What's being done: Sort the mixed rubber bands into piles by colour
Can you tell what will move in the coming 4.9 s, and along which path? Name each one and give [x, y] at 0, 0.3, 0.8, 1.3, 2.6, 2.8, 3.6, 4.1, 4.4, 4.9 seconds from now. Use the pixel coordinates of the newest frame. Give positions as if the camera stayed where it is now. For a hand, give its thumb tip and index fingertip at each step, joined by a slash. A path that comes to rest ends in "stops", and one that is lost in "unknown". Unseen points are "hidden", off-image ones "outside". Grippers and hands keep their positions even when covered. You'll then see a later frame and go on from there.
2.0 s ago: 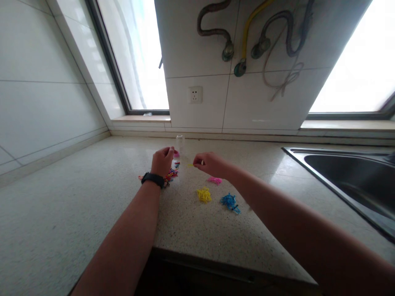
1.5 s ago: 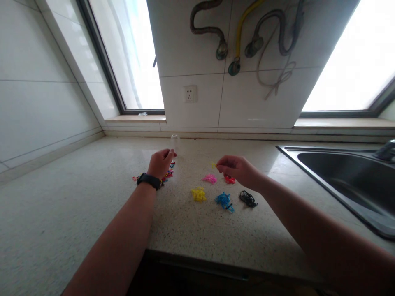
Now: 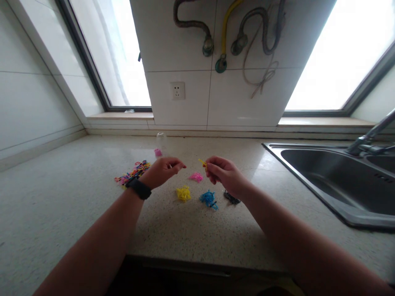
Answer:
yellow rubber band: [202, 163] [201, 167] [198, 169] [196, 166] [199, 166] [198, 167] [198, 168] [200, 168] [198, 171] [191, 181]
left hand: [183, 165]/[185, 169] [199, 178]/[202, 179] [198, 175]/[198, 179] [191, 168]/[192, 171] [183, 172]/[179, 179] [183, 183]/[177, 188] [181, 182]/[174, 187] [180, 180]/[172, 183] stops
right hand: [206, 164]/[206, 169] [202, 168]/[203, 171] [199, 172]/[200, 175] [201, 171]/[202, 173] [202, 171]/[202, 172] [202, 171]/[202, 173] [202, 171]/[202, 173] [201, 172]/[203, 171] [200, 175]/[203, 173] [197, 184]/[195, 183]

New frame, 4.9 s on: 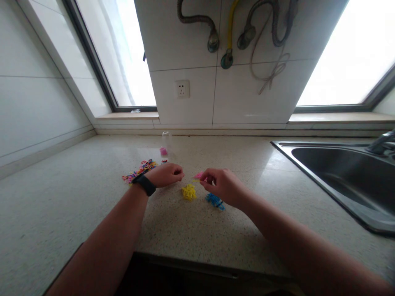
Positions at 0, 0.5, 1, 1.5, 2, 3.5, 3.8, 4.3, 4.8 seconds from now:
yellow rubber band: [196, 181] [194, 191] hidden hidden hidden hidden hidden hidden hidden
pink rubber band: hidden hidden hidden hidden hidden [217, 141] [220, 155] [218, 162] [215, 162]
left hand: [184, 177]/[179, 182] [183, 176]/[178, 181] [182, 175]/[177, 179] [162, 153]/[160, 160] [155, 149]/[156, 156] [159, 152]/[160, 159] [161, 152]/[161, 160] stops
right hand: [202, 183]/[200, 183] [199, 192]/[198, 191] [207, 180]/[208, 184] [205, 178]/[205, 179] [178, 175]/[178, 173] [220, 145]/[221, 146] [222, 162]/[222, 163] [220, 164]/[220, 167] [219, 163]/[220, 169]

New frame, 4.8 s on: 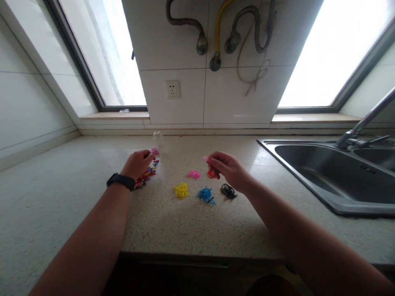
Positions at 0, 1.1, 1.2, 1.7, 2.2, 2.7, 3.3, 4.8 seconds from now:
pink rubber band: [206, 160] [204, 163] [204, 163] [202, 164] [194, 174] [193, 174] hidden hidden
right hand: [209, 160]/[211, 166] [208, 162]/[209, 169] [208, 162]/[210, 169] [206, 164]/[206, 168] [199, 177]/[199, 177] [194, 178]/[197, 177] [196, 183]/[189, 181] [228, 164]/[224, 166]

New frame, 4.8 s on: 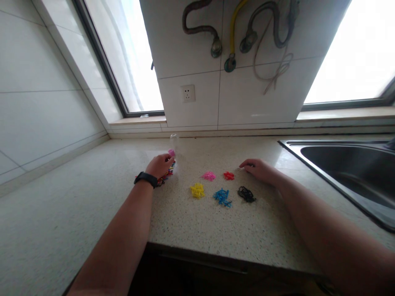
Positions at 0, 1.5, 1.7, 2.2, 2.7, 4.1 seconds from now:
black rubber band: hidden [179, 158] [190, 159] [230, 177] [231, 180] [230, 181]
left hand: [174, 159]/[173, 163] [177, 159]/[176, 160] [189, 161]/[188, 162] [226, 181]/[226, 179] [227, 181]/[228, 179] [228, 179]/[229, 177]

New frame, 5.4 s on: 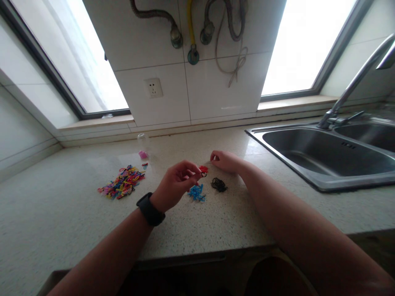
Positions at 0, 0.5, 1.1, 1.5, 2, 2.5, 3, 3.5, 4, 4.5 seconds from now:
black rubber band: [204, 174] [208, 180] [216, 180] hidden hidden hidden hidden hidden hidden hidden
left hand: [202, 176]/[198, 174] [205, 180]/[206, 179] [211, 196]/[219, 180] [212, 197]/[215, 182] [213, 199]/[215, 182] [212, 196]/[215, 183] [212, 196]/[210, 195] [212, 203]/[208, 201] [184, 174]/[183, 176] [144, 153]/[148, 159]

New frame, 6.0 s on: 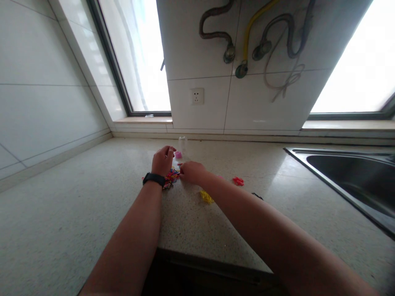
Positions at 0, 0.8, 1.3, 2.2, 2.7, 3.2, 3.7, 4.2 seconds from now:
red-orange rubber band: hidden [185, 173] [183, 168] [251, 160] [255, 165] [255, 164] [261, 161] [243, 176]
left hand: [172, 148]/[176, 152] [174, 150]/[178, 153] [172, 149]/[176, 153] [179, 153]/[181, 157] [181, 155]/[182, 158] stops
right hand: [181, 175]/[182, 173] [188, 173]/[190, 173] [186, 169]/[188, 169] [255, 164]/[256, 167] [257, 168]/[257, 172] [258, 168]/[257, 172] [263, 164]/[262, 168] [248, 178]/[249, 180]

